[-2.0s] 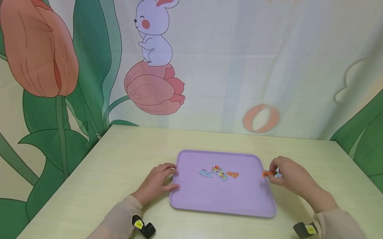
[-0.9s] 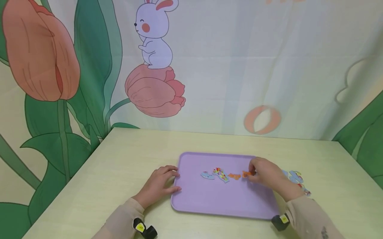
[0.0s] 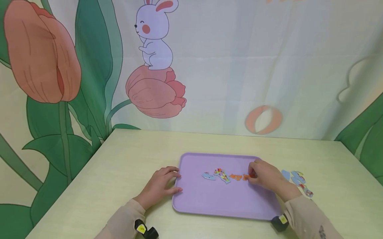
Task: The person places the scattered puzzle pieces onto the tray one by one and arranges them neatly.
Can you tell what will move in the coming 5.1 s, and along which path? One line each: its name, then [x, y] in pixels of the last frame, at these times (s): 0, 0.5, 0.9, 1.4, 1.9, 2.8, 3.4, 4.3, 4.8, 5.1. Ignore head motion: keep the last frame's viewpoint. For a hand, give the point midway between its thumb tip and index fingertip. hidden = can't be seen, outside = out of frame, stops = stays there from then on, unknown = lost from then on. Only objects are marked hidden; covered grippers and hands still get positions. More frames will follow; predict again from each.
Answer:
right hand: [246, 173] [248, 168] [255, 163] [268, 161] [281, 164] [294, 179] [293, 182] [296, 186] [296, 185] [296, 182]

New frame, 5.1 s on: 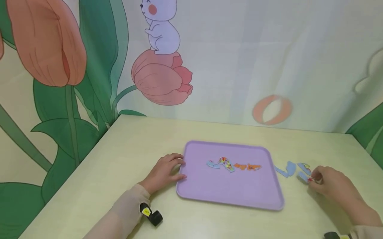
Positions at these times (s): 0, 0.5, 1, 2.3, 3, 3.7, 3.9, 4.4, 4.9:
blue puzzle piece with red and yellow pattern: [307, 179] [301, 167] [281, 158] [227, 172] [218, 180] stops
right hand: [300, 175] [295, 167] [279, 158] [229, 168] [220, 175] [226, 167] [231, 164] [245, 158] [266, 153]

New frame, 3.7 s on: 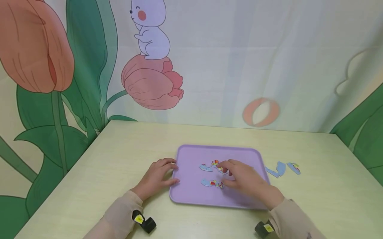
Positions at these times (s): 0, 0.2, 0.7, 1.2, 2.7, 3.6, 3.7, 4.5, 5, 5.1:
long narrow blue puzzle piece: [272, 173] [272, 173] [272, 173] [272, 173] [269, 171] [271, 166] [270, 164] [255, 166] [240, 175] [238, 177]
right hand: [219, 169] [223, 166] [236, 159] [257, 154] [266, 170] [269, 165] [268, 164] [253, 166] [241, 174] [239, 175]

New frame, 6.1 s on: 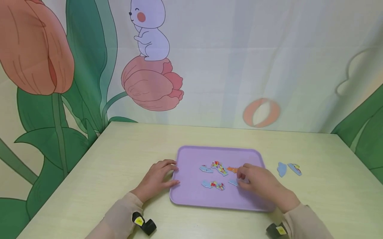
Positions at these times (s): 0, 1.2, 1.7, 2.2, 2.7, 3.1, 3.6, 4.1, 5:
blue wedge-shaped puzzle piece: [282, 169] [282, 169] [282, 169] [282, 169] [283, 169] [284, 168] [280, 164] [266, 164] [251, 178]
right hand: [236, 176] [257, 157] [268, 159] [272, 163] [274, 165] [275, 164] [271, 161] [259, 162] [246, 174]

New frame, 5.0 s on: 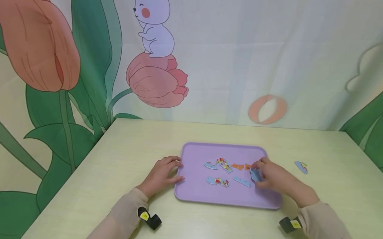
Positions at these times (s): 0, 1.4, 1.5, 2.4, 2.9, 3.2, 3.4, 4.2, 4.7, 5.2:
small blue puzzle piece with yellow edge: [301, 167] hidden hidden hidden [301, 163] [301, 164] [301, 165] [302, 166] [291, 167] [276, 172]
right hand: [251, 172] [260, 157] [263, 155] [282, 155] [290, 160] [293, 162] [294, 163] [294, 164] [284, 164] [270, 169]

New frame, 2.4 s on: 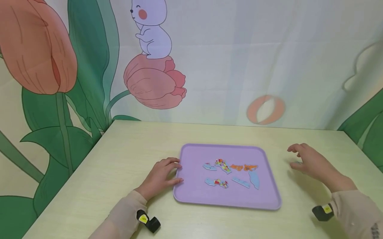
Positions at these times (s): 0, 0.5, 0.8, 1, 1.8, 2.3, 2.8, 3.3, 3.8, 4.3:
small blue puzzle piece with yellow edge: hidden [300, 163] [300, 164] [300, 165] [300, 166] [290, 166] [275, 173] [258, 185] [248, 194] [247, 196]
right hand: [281, 155] [289, 160] [292, 162] [293, 163] [293, 164] [283, 164] [269, 170] [255, 180] [247, 188] [245, 190]

